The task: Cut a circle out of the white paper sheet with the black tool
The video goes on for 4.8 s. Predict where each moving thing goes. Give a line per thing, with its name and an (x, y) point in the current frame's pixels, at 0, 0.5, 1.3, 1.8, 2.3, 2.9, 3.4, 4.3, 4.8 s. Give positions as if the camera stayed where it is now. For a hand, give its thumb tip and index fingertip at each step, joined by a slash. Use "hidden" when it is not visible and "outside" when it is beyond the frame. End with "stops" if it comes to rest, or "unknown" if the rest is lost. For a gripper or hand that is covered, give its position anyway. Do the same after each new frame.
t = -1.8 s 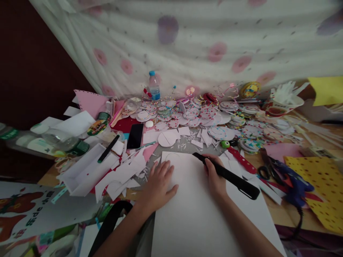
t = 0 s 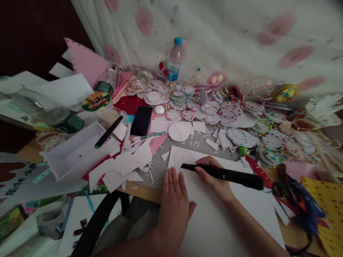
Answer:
black craft knife: (225, 175) (214, 186) (208, 193) (213, 188) (214, 190) (217, 187) (219, 182) (223, 185) (225, 156)
left hand: (194, 201)/(182, 174) (201, 209)/(182, 174) (201, 209)/(183, 172) (199, 209)/(182, 174) (197, 209)/(182, 176) (197, 209)/(182, 175) (197, 209)/(181, 174) (196, 210)/(181, 174) (191, 196)/(182, 167)
right hand: (195, 167)/(196, 163) (186, 165)/(188, 165) (182, 170)/(183, 169) (185, 172)/(185, 171) (187, 176)/(185, 172) (191, 177)/(186, 174) (193, 178)/(188, 176) (197, 178)/(194, 174) (204, 150)/(200, 149)

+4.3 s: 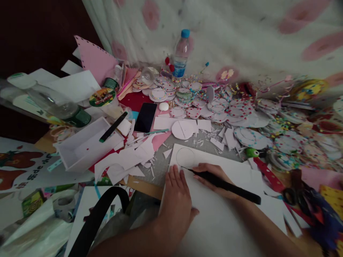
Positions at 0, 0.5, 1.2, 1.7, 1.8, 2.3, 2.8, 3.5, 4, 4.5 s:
black craft knife: (225, 186) (229, 156) (223, 161) (225, 163) (223, 164) (225, 166) (227, 168) (233, 166) (234, 162) (235, 161)
left hand: (196, 209)/(182, 171) (191, 194)/(183, 165) (184, 201)/(180, 169) (184, 201)/(180, 169) (184, 201)/(180, 169) (185, 202)/(180, 169) (184, 202)/(180, 169) (184, 201)/(180, 169) (184, 199)/(180, 169) (186, 199)/(180, 169)
right hand: (198, 177)/(194, 172) (207, 149)/(203, 147) (195, 158)/(202, 162) (194, 159)/(201, 163) (194, 160)/(201, 163) (194, 162)/(203, 166) (197, 162)/(205, 166) (202, 161)/(210, 166) (207, 160)/(212, 163) (205, 160)/(210, 163)

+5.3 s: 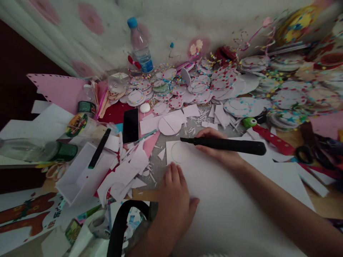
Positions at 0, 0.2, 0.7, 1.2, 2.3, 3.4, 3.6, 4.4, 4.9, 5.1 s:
black craft knife: (225, 144) (228, 141) (223, 140) (223, 141) (213, 127) (233, 135) (240, 140) (229, 172) (224, 163) (225, 163)
left hand: (195, 197)/(179, 167) (200, 201)/(179, 167) (202, 202)/(180, 168) (201, 202)/(179, 168) (202, 203)/(180, 168) (202, 193)/(183, 161) (203, 191)/(185, 152) (199, 183)/(183, 155) unknown
right hand: (196, 145)/(198, 139) (197, 143)/(201, 143) (193, 150)/(201, 152) (193, 152)/(200, 152) (193, 146)/(199, 142) (203, 135)/(214, 138) (210, 136)/(208, 132) (200, 158)/(197, 152) (199, 155)/(193, 151) (201, 155)/(194, 151)

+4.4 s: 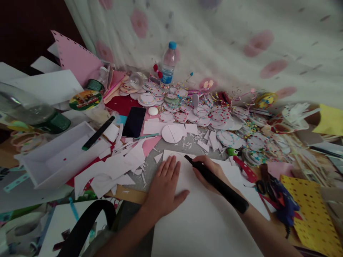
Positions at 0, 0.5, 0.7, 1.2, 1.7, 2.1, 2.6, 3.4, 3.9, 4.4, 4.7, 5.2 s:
black craft knife: (219, 185) (216, 176) (217, 176) (216, 183) (210, 193) (213, 193) (212, 198) (203, 206) (200, 208) (201, 212) (200, 213) (198, 216)
right hand: (196, 169)/(195, 163) (196, 165)/(192, 160) (197, 166)/(193, 161) (196, 169)/(192, 165) (192, 173)/(191, 169) (193, 174)/(190, 169) (193, 177)/(191, 171) (191, 180)/(189, 174) (189, 180)/(188, 175) (189, 183)/(189, 177) (189, 185)/(189, 179) (187, 184)/(188, 181)

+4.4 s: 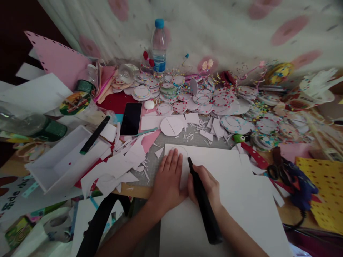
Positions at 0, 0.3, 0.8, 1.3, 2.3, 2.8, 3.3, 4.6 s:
black craft knife: (205, 204) (204, 206) (202, 209) (208, 209) (211, 161) (299, 234) outside (275, 228)
white paper sheet with a drawn circle: (214, 202) (214, 202) (214, 202) (214, 202) (214, 202) (229, 231) (229, 237) (225, 227)
left hand: (187, 179)/(183, 155) (187, 179)/(183, 155) (185, 179)/(182, 155) (188, 182)/(182, 155) (184, 163)/(182, 146) (222, 200)/(209, 177) (204, 187)/(193, 185) (192, 173)/(181, 180)
right hand: (192, 176)/(190, 171) (192, 178)/(190, 172) (190, 177)/(190, 175) (192, 178)/(194, 173) (200, 144)/(198, 136) (243, 166)/(243, 149) (245, 172)/(243, 156) (235, 166)/(231, 151)

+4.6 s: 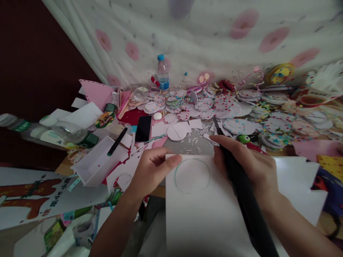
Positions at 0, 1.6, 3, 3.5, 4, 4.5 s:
black craft knife: (245, 194) (249, 196) (265, 168) (226, 164) (220, 164) (217, 163)
white paper sheet with a drawn circle: (228, 218) (225, 214) (220, 205) stops
left hand: (181, 156)/(177, 165) (189, 161)/(189, 164) (182, 153)/(180, 157) (176, 143)/(173, 148) (179, 152)/(177, 154) (182, 166)/(181, 168)
right hand: (218, 153)/(210, 140) (213, 168)/(206, 159) (229, 149)/(228, 139) (206, 141)/(204, 131) (206, 145)/(203, 134) (208, 148)/(203, 138)

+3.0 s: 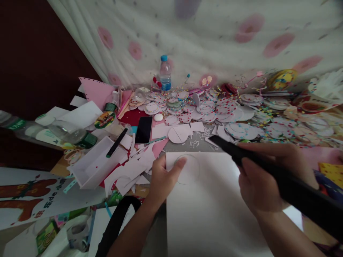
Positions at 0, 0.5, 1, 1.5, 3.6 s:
black craft knife: (279, 180) (231, 171) (224, 170) (220, 168) hidden
left hand: (186, 158)/(183, 162) (179, 148)/(176, 152) (182, 156)/(180, 158) (184, 171)/(182, 172) unknown
right hand: (237, 156)/(236, 146) (210, 146)/(209, 135) (210, 149)/(206, 139) (211, 152)/(206, 142) unknown

